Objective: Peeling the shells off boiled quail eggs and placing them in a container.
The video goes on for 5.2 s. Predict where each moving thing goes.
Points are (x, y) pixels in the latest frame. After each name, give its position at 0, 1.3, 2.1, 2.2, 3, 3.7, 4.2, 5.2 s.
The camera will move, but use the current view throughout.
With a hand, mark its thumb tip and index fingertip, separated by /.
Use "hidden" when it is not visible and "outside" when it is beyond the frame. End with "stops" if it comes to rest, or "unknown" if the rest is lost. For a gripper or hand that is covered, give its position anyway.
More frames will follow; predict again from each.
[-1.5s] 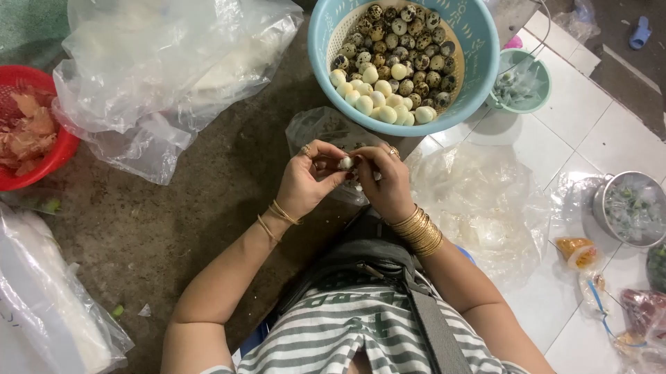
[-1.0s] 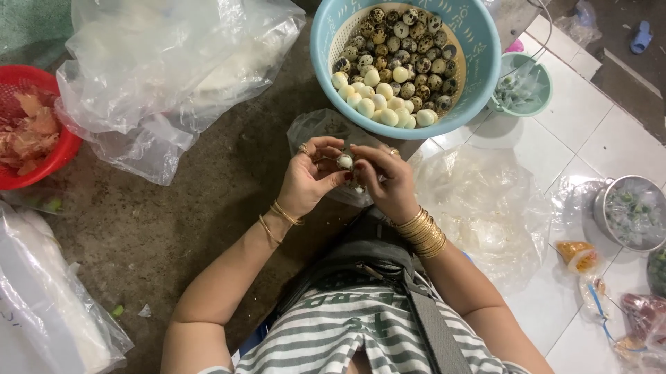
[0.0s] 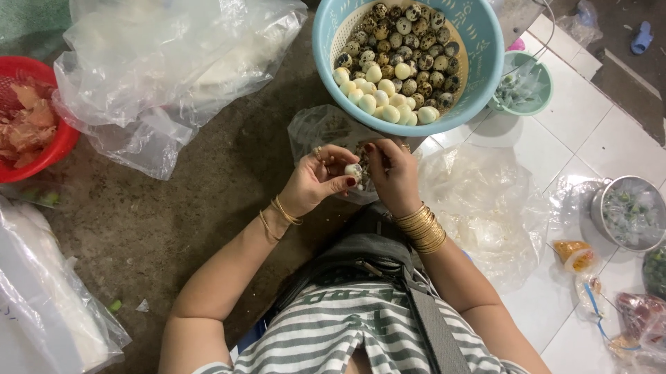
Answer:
quail egg: (354, 171) (342, 153) (342, 151) (341, 151) (385, 103) hidden hidden hidden
left hand: (354, 180)/(354, 158) (347, 160)/(342, 140) (340, 156)/(334, 136) (339, 155)/(332, 134) (390, 111)/(380, 103) (424, 56)/(421, 54) (413, 65)/(425, 58) (347, 167)/(345, 152)
right hand: (371, 143)/(369, 147) (357, 153)/(355, 145) (366, 145)/(364, 138) (363, 146)/(361, 138) (361, 160)/(355, 155) (361, 170)/(359, 164) (354, 177)/(352, 171) (361, 163)/(357, 160)

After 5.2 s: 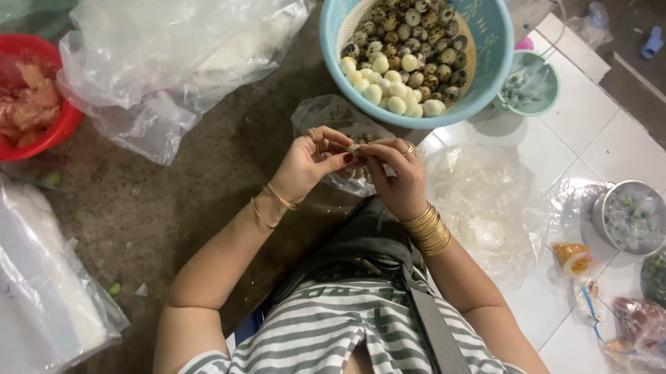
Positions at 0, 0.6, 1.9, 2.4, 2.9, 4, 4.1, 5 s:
right hand: (367, 153)/(363, 149) (376, 140)/(372, 144) (366, 149)/(358, 144) (367, 145)/(359, 141) (372, 144)/(357, 139) (366, 147)/(359, 143) (362, 151)/(358, 144) (377, 142)/(369, 140)

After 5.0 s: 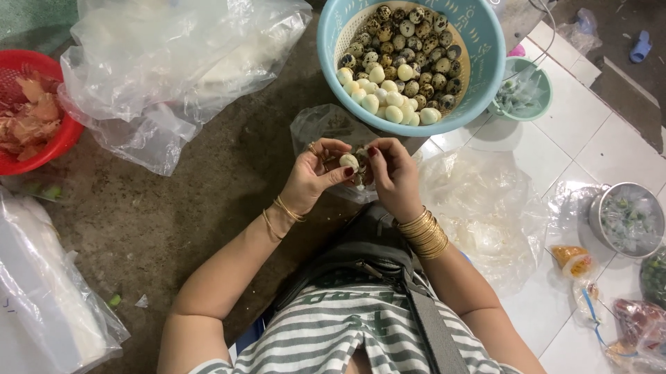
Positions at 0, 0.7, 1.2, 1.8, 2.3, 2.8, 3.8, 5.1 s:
left hand: (351, 168)/(345, 147) (351, 170)/(345, 145) (340, 152)/(341, 143) (345, 153)/(347, 146) (346, 154)/(350, 148) (348, 157)/(350, 149) (348, 158)/(352, 149) (402, 66)/(407, 63)
right hand: (376, 151)/(368, 149) (369, 155)/(357, 151) (353, 163)/(359, 150) (359, 159)/(355, 150) (371, 148)/(361, 146) (361, 156)/(350, 148) (366, 151)/(356, 145) (360, 162)/(359, 156)

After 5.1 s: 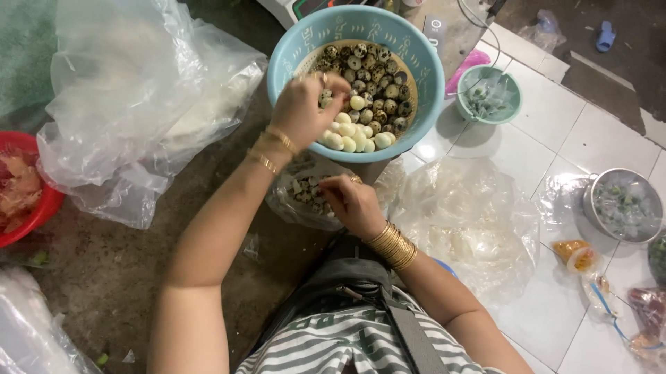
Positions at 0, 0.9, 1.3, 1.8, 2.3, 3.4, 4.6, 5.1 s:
quail egg: hidden (329, 65) (316, 192) (314, 199) (307, 193) (311, 189) (301, 182) (302, 184)
left hand: (345, 98)/(349, 95) (326, 61)/(322, 61) (311, 196)/(316, 182) (318, 208)/(317, 185) (314, 201)/(304, 187) (314, 199)/(305, 166) (302, 185)/(296, 172) (296, 181)/(297, 173)
right hand: (322, 190)/(320, 184) (329, 194)/(329, 190) (326, 189)/(318, 186) (326, 192)/(325, 192) (313, 193)/(310, 183) (329, 175)/(318, 179) (311, 185)/(309, 175) (319, 181)/(312, 178)

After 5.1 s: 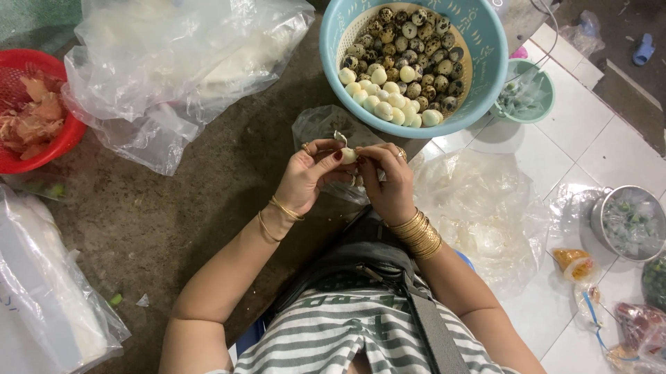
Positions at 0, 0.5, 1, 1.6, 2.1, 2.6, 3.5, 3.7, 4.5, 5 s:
quail egg: (347, 156) (336, 158) (372, 88) (372, 61) stops
quail egg: hidden hidden hidden hidden hidden hidden hidden (364, 54) (292, 142) (319, 170)
clear plastic bag of eggshells: (337, 145) (337, 145) (354, 163) (352, 156) (350, 161) (344, 162) (342, 155) (328, 146) (339, 147) (324, 143)
left hand: (340, 151)/(342, 143) (329, 147)/(337, 144) (376, 94)/(377, 78) (335, 156)/(311, 135) (310, 139)/(313, 118) (336, 182)/(335, 150) (357, 59)/(359, 57) (360, 62)/(377, 42) (300, 147)/(299, 137) (320, 178)/(318, 161)
right hand: (366, 155)/(360, 151) (385, 162)/(375, 150) (396, 187)/(400, 176) (398, 163)/(400, 157) (414, 160)/(410, 152) (367, 203)/(374, 150) (360, 182)/(359, 164) (369, 171)/(365, 158) (333, 197)/(319, 178) (350, 178)/(339, 171)

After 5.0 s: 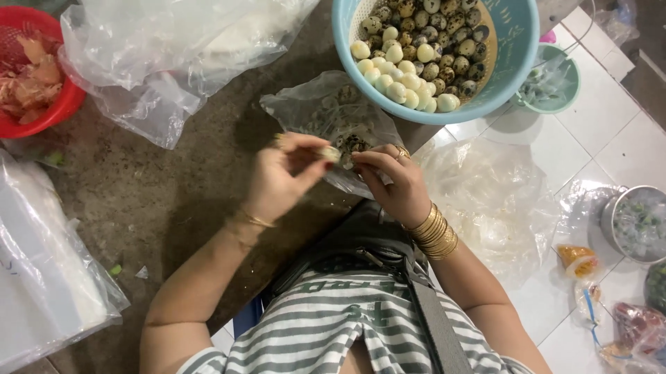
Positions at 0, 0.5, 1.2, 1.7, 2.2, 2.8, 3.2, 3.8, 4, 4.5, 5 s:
quail egg: (329, 154) (356, 163) (352, 160) (354, 156) (350, 159) (351, 159) (358, 163) (353, 161) (351, 165) (354, 165) (349, 157)
left hand: (330, 162)/(329, 144) (360, 171)/(355, 157) (359, 171)/(350, 152) (360, 167)/(355, 143) (357, 168)/(345, 153) (358, 171)/(351, 149) (365, 177)/(358, 152) (360, 173)/(346, 132) (364, 179)/(349, 128) (360, 174)/(355, 135) (351, 161)/(351, 140)
right hand: (361, 164)/(351, 156) (370, 164)/(367, 164) (362, 158)/(356, 150) (380, 143)/(374, 146) (367, 156)/(353, 145) (364, 160)/(356, 150) (372, 151)/(363, 151) (373, 147)/(368, 143) (356, 162)/(352, 152) (376, 150)/(365, 157) (368, 152)/(365, 136)

